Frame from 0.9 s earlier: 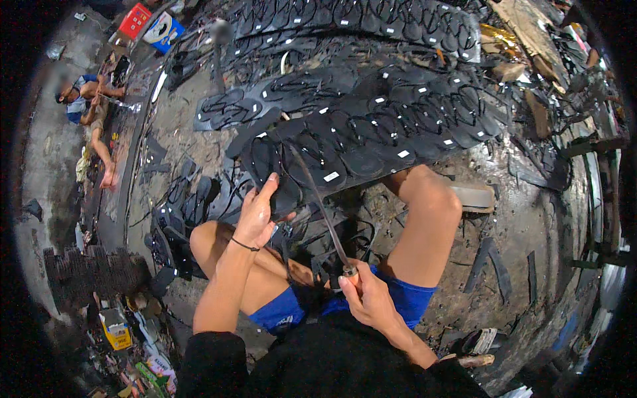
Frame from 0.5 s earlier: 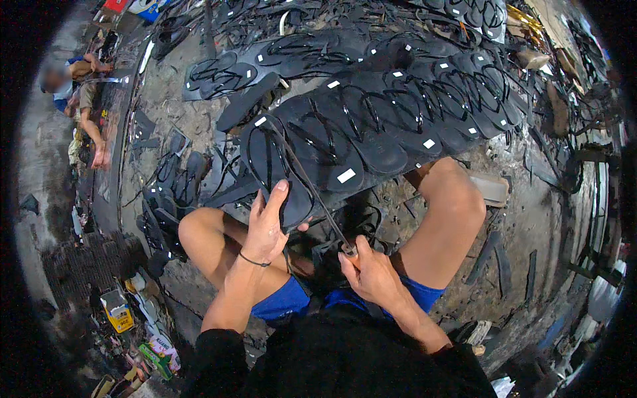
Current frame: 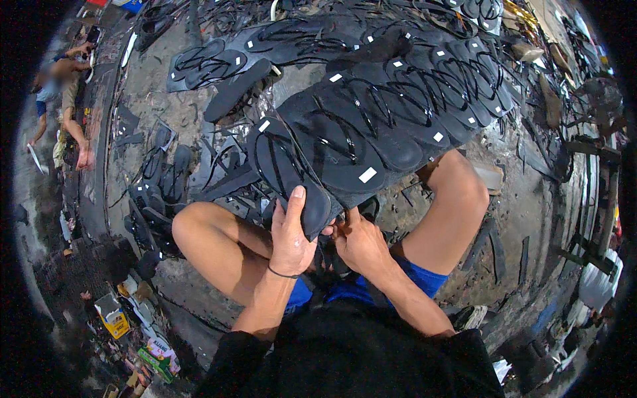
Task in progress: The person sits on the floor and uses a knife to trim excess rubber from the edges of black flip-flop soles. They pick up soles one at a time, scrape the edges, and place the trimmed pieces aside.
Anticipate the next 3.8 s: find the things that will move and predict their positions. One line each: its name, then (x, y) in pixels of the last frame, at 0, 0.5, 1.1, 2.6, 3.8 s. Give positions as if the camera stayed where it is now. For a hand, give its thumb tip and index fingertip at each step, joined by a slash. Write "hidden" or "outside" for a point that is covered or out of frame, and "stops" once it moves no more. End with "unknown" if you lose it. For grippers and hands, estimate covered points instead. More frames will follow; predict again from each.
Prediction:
long knife with orange handle: (311, 169) (313, 148) (252, 129) (256, 235) (351, 118)
black flip-flop: (289, 177) (291, 180) (213, 223) (226, 313) (156, 217)
left hand: (297, 188)/(313, 191) (298, 193)/(314, 194) (247, 257)/(246, 232) (175, 281)/(182, 268) (158, 282)/(157, 264)
right hand: (337, 230)/(346, 211) (331, 200)/(328, 184) (270, 168)/(277, 166) (315, 300)/(311, 275) (381, 228)/(377, 184)

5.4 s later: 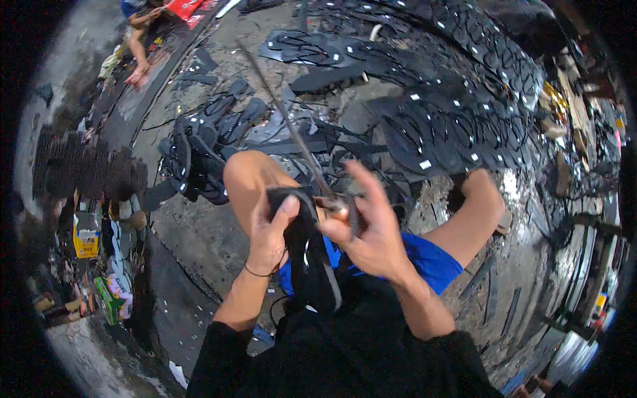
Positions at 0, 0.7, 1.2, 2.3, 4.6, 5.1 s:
long knife with orange handle: (301, 144) (341, 234) (319, 216) (384, 213) (391, 160) (373, 137)
black flip-flop: (309, 249) (306, 257) (327, 262) (329, 191) hidden hidden
black flip-flop: (406, 141) (406, 141) (406, 141) (406, 141) (368, 136) (371, 142)
rubber sheet of black flip-flops: (463, 134) (463, 134) (463, 134) (463, 134) (455, 125) (455, 121)
left hand: (293, 205)/(295, 190) (313, 222)/(319, 212) (366, 252)/(361, 226) (339, 205)/(354, 208) (370, 158)/(375, 156) (370, 161)/(375, 158)
right hand: (333, 218)/(349, 181) (403, 271)/(406, 245) (384, 242)/(373, 213) (402, 275)/(409, 259) (393, 211)/(405, 206) (385, 180)/(385, 166)

